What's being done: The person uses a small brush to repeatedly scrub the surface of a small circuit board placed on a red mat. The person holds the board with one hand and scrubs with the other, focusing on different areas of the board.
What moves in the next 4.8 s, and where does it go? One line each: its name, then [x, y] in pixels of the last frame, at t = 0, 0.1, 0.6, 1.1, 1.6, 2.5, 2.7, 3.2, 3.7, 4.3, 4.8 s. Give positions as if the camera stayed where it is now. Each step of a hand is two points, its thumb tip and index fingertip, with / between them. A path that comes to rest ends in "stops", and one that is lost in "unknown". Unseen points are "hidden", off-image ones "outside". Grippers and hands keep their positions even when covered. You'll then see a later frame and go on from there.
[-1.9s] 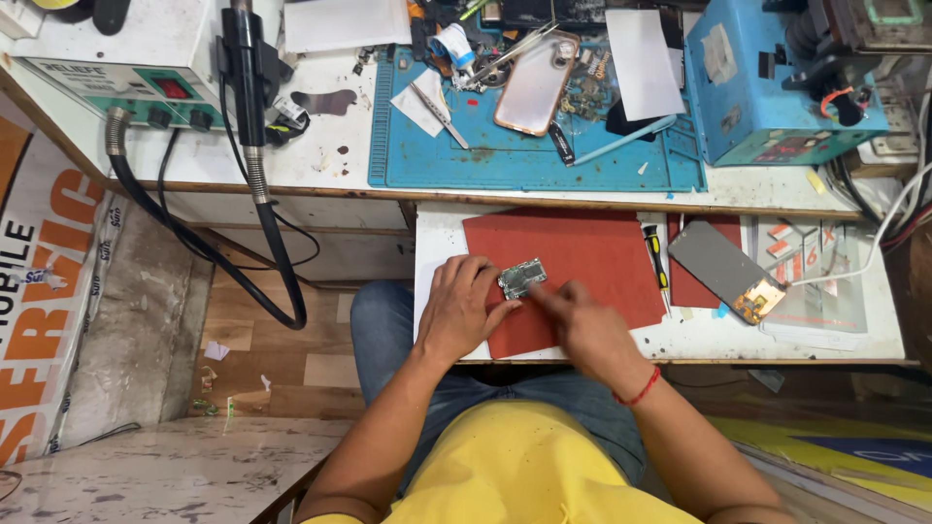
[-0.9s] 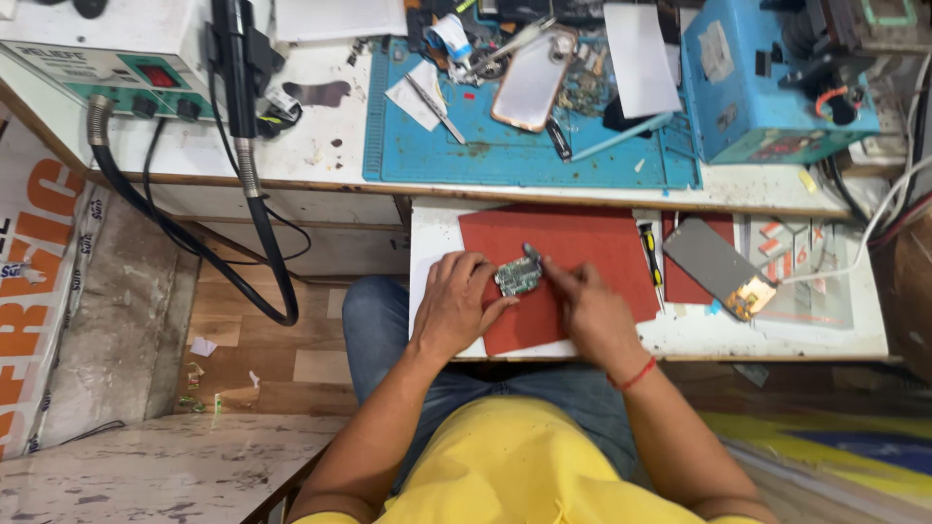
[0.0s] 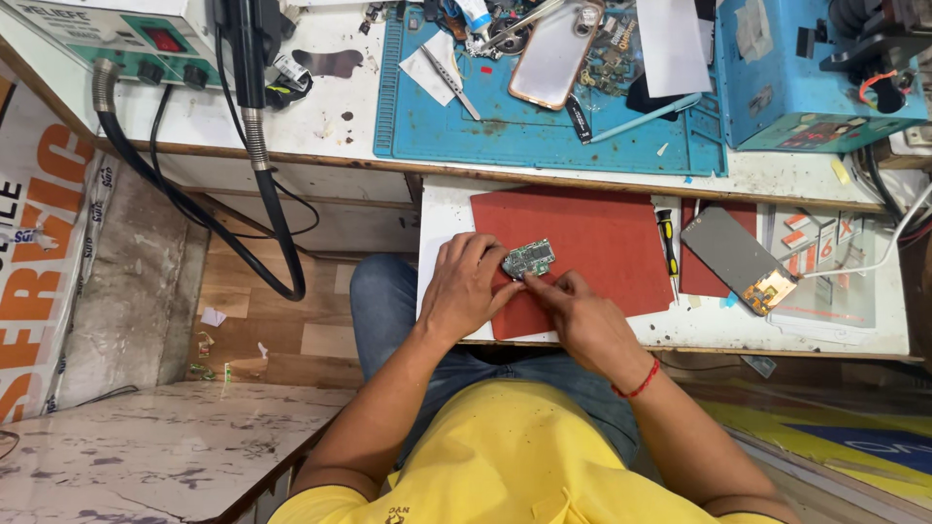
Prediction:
small brush: [523, 275] [537, 266] [523, 272] [527, 274] [531, 274] [542, 256] [535, 274] [525, 269] [524, 275] [539, 256] [530, 269]

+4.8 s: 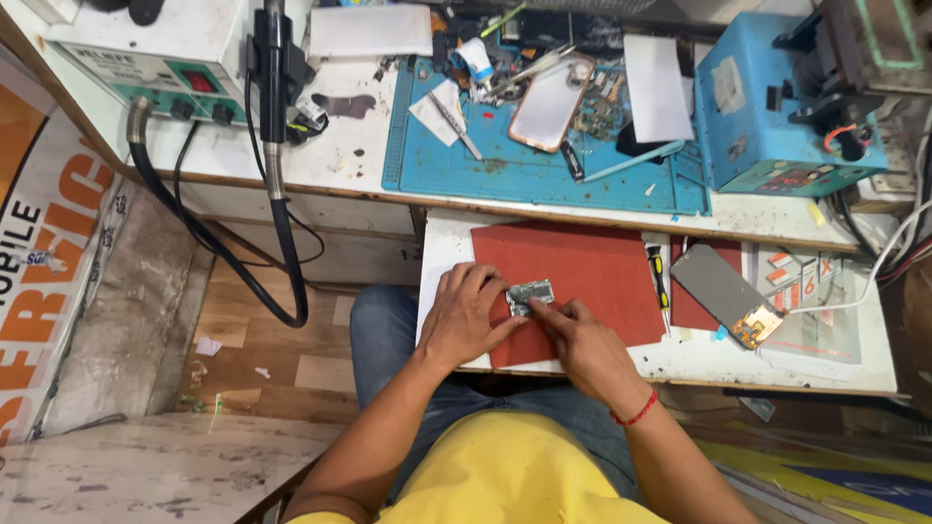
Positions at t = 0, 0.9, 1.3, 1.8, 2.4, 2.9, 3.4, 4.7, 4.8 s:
small brush: [530, 300] [540, 280] [535, 297] [533, 303] [546, 278] [546, 300] [539, 265] [537, 297] [528, 313]
right hand: [557, 330]/[537, 298] [568, 324]/[546, 290] [565, 334]/[535, 296] [562, 329]/[534, 294] [567, 324]/[550, 292] [587, 343]/[560, 297] [565, 318]/[547, 281] [572, 340]/[544, 298] [565, 345]/[534, 306]

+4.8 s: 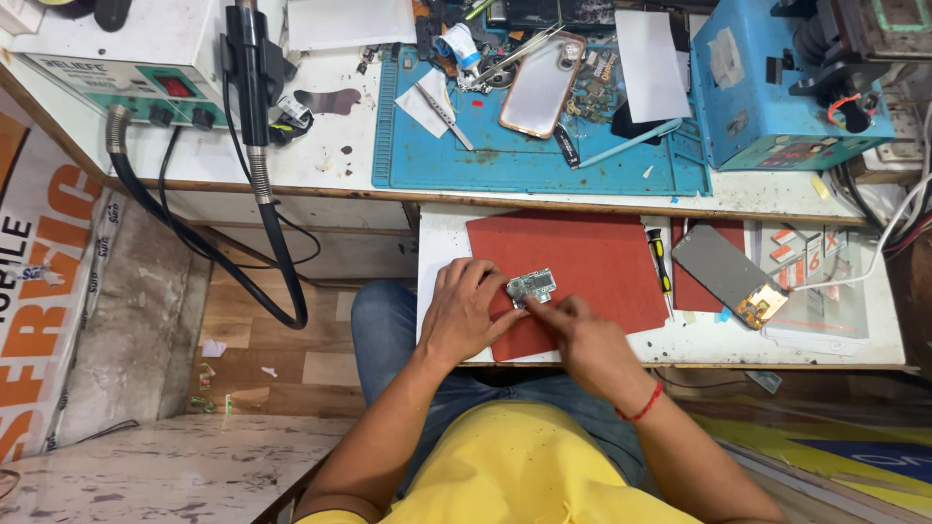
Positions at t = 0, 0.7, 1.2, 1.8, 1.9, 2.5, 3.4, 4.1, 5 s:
small brush: [526, 298] [533, 294] [537, 285] [523, 294] [542, 266] [526, 289] [539, 271] [523, 292] [532, 292]
right hand: [564, 328]/[532, 291] [566, 325]/[536, 286] [570, 324]/[541, 285] [566, 324]/[536, 289] [582, 313]/[555, 274] [562, 319]/[535, 283] [563, 309]/[544, 276] [560, 325]/[527, 292] [565, 322]/[535, 292]

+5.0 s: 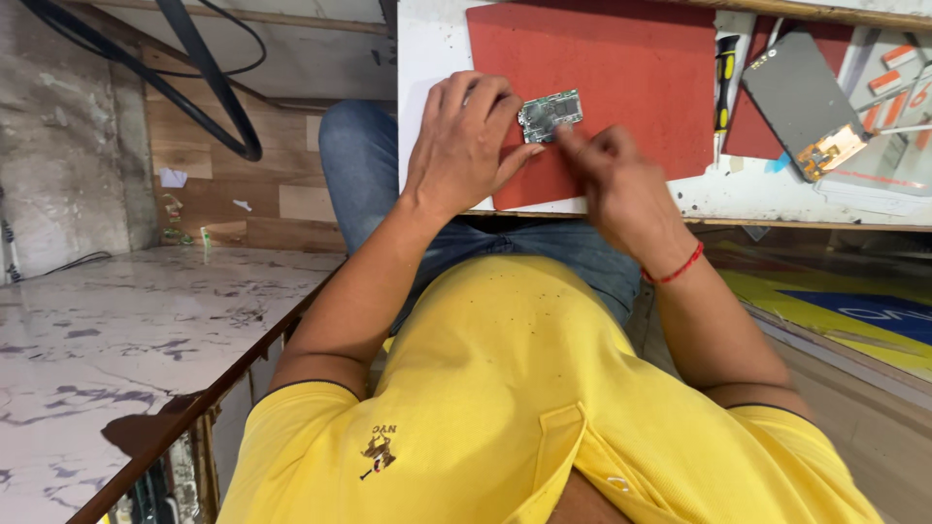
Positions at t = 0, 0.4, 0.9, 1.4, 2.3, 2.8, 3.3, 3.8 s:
small brush: [556, 127] [571, 91] [577, 82] [573, 111] [559, 108] [565, 118] [560, 122] [570, 120]
right hand: [594, 169]/[560, 126] [600, 151]/[578, 109] [608, 147]/[586, 98] [613, 177]/[584, 115] [592, 164]/[563, 113] [597, 158]/[566, 109] [596, 161]/[565, 116] [603, 176]/[580, 127]

